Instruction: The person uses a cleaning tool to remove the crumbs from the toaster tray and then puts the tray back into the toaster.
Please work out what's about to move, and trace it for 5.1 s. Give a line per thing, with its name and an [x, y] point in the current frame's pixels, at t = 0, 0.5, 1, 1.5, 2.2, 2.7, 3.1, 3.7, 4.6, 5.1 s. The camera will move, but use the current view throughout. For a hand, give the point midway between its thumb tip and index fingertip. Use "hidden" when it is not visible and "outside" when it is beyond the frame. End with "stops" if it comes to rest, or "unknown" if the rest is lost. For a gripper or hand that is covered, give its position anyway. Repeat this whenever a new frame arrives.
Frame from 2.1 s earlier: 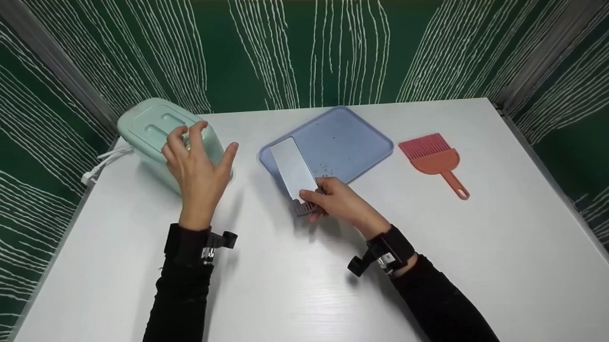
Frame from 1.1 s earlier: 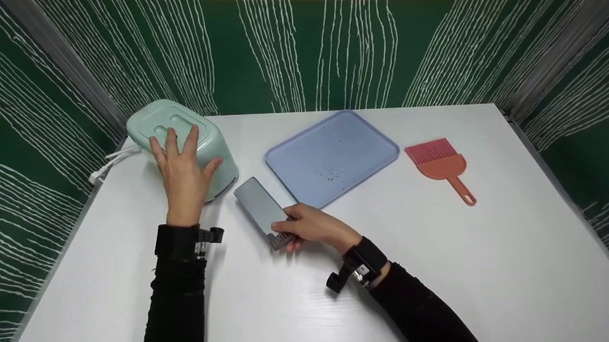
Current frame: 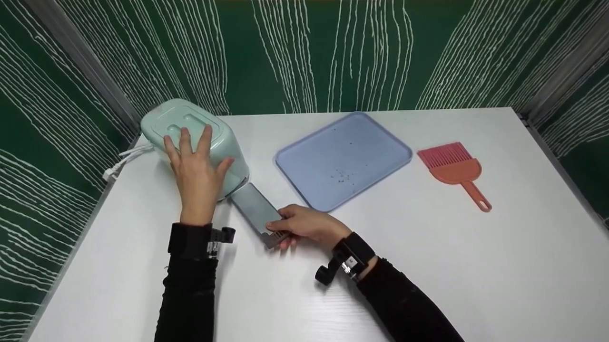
gray metal toaster crumb tray: [259, 213] [256, 211] [252, 207] [248, 205] [246, 199] [245, 197] stops
right hand: [281, 227] [277, 225] [274, 220] [270, 216] [269, 207] [270, 205] [270, 202] stops

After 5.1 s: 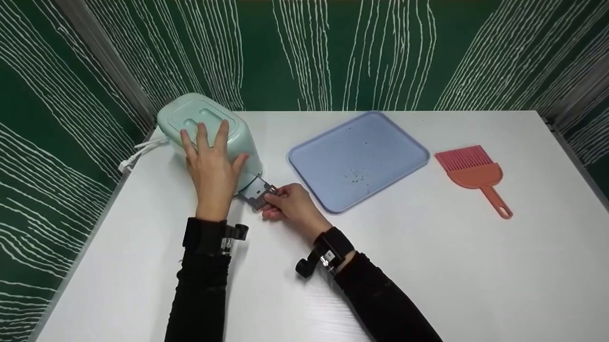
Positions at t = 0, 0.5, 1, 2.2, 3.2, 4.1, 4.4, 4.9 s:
right hand: [279, 198] [276, 198] [273, 195] [266, 192] [263, 189] [263, 188] [261, 189] [259, 197]

